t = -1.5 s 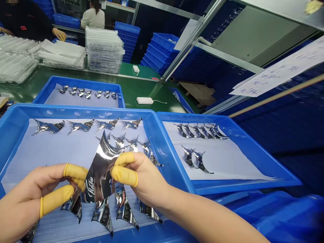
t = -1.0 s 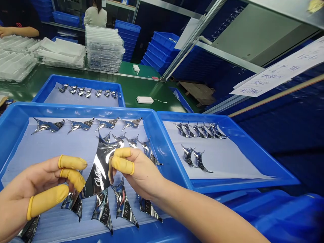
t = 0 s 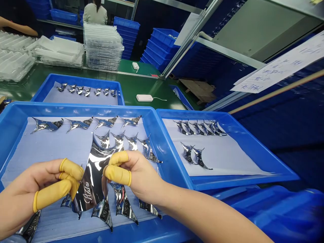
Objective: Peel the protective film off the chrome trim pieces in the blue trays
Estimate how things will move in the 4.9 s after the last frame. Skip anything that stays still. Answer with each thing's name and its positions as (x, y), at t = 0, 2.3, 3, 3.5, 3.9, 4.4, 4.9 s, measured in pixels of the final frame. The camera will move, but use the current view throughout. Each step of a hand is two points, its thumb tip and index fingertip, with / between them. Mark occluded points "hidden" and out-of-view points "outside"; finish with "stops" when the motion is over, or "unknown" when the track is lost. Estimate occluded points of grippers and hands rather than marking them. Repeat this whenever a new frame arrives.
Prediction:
chrome trim piece: (94, 177) (85, 184) (84, 150) (86, 146) stops
chrome trim piece: hidden hidden (20, 196) (32, 168) (87, 207) (93, 196) (96, 194)
left hand: (75, 186)/(82, 181) (76, 180)/(82, 181) (48, 167)/(44, 172) (49, 164)/(48, 170) (79, 170)/(85, 182) (80, 183)/(92, 178) (85, 189)/(95, 186)
right hand: (103, 175)/(110, 177) (84, 179)/(94, 181) (80, 142)/(88, 144) (103, 169)/(99, 162) (93, 222)/(98, 221) (94, 230)/(99, 227) (96, 240)/(109, 230)

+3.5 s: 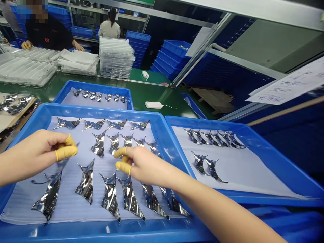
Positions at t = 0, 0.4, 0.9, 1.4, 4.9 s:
chrome trim piece: (62, 154) (111, 184) (116, 176) (118, 174) (115, 167)
left hand: (75, 152)/(72, 158) (103, 155)/(106, 168) (102, 167)/(111, 166) (105, 174)/(113, 173) (104, 168)/(100, 187)
right hand: (117, 164)/(112, 158) (114, 195)/(115, 200) (116, 199)/(118, 202) (119, 203)/(126, 205) (123, 161)/(123, 164)

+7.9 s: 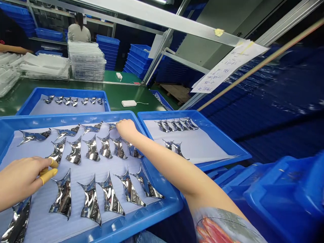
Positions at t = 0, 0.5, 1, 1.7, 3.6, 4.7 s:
chrome trim piece: (114, 126) (73, 149) (76, 164) (79, 174) (87, 178) (91, 177)
right hand: (115, 131)/(117, 128) (88, 153)/(87, 154) (86, 188)/(81, 180) (89, 182)/(87, 200) (96, 179)/(95, 186) (94, 179)/(97, 182)

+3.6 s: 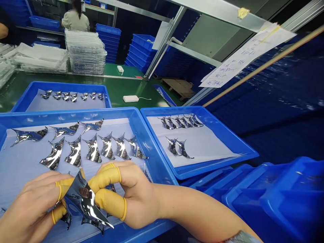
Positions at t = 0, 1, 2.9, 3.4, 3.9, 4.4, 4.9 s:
chrome trim piece: (83, 199) (85, 196) (84, 192) (83, 191) (80, 199) (79, 194) (84, 187)
left hand: (65, 195)/(74, 200) (61, 199)/(72, 210) unknown
right hand: (95, 194)/(94, 204) (93, 192)/(97, 196) (93, 208)/(96, 202) (88, 219)/(91, 206) (83, 222)/(89, 221) (87, 201)/(88, 210) (86, 192)/(92, 188)

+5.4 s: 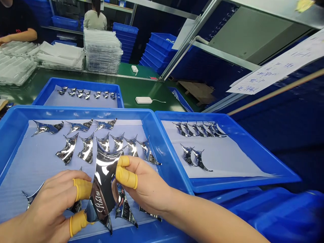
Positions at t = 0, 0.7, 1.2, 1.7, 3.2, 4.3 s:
chrome trim piece: (104, 182) (98, 198) (102, 198) (107, 199) (43, 148) hidden
left hand: (90, 211)/(94, 200) (93, 237)/(97, 213) unknown
right hand: (115, 174)/(117, 180) (96, 178)/(103, 180) unknown

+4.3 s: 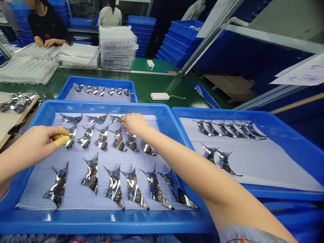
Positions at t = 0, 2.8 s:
chrome trim piece: (117, 119) (146, 107)
right hand: (123, 124)/(125, 124) (150, 111)/(155, 113)

